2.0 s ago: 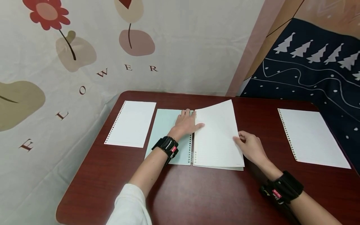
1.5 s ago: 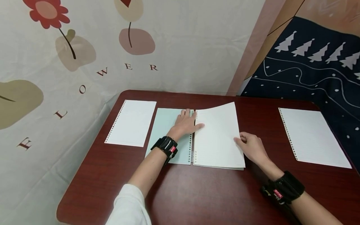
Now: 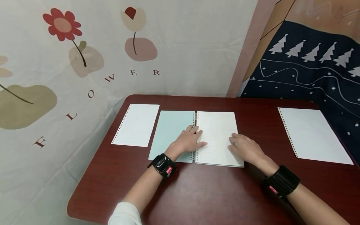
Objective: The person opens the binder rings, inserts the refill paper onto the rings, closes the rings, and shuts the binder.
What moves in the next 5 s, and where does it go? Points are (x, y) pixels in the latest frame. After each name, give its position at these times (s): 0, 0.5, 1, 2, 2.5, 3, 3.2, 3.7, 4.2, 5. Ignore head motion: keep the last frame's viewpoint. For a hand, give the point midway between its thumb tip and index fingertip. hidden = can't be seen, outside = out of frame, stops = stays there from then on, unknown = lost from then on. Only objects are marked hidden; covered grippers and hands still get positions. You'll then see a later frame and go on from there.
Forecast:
white punched refill sheet: (312, 134) (312, 134) (312, 134) (313, 135) (304, 128) (294, 121) (290, 118) (243, 120) (221, 129) (217, 133)
left hand: (206, 137) (212, 133) (246, 140) (255, 149) (255, 147) (250, 139) (240, 132) (211, 126) (199, 134) (196, 140)
right hand: (232, 143) (263, 129) (333, 139) (349, 142) unknown

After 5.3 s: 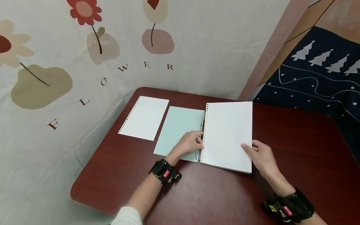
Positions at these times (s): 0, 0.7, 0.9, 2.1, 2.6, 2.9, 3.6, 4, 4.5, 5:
left hand: (205, 140) (205, 144) (205, 144) (206, 136) (209, 132) (210, 132) (210, 134) stops

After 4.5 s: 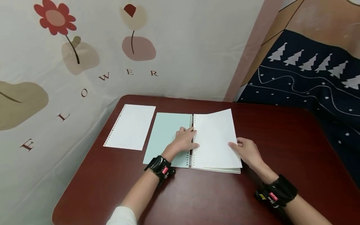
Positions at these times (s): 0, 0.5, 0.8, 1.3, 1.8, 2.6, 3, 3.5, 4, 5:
left hand: (199, 138) (199, 138) (200, 137) (200, 137) (199, 137) (195, 118) (196, 117) (197, 118) (196, 120) (202, 136)
right hand: (233, 143) (234, 142) (234, 142) (234, 142) (233, 138) (235, 134) (234, 133) (235, 133) (235, 135) (231, 141)

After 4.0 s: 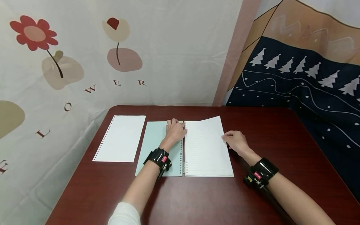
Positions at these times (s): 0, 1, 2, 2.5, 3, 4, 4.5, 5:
white punched refill sheet: (120, 137) (120, 137) (120, 137) (120, 137) (120, 137) (113, 137) (144, 124) (190, 136)
left hand: (186, 126) (192, 142) (183, 139) (130, 133) (110, 139) (98, 136) (131, 126) (175, 133)
right hand: (225, 138) (221, 144) (220, 145) (204, 139) (202, 141) (206, 144) (207, 140) (213, 138)

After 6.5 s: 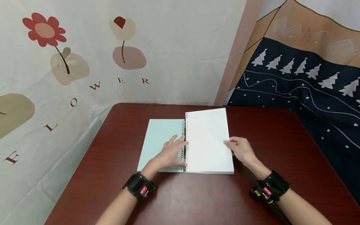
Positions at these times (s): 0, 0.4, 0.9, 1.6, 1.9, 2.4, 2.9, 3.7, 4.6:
right hand: (227, 143) (226, 143) (225, 143) (224, 142) (224, 141) (222, 139) (221, 137) (223, 138) (224, 139)

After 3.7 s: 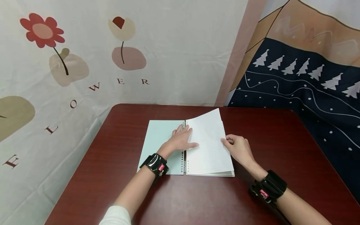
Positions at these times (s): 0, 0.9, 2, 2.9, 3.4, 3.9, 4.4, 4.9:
right hand: (224, 140) (225, 141) (228, 149) (198, 124) (191, 125) stops

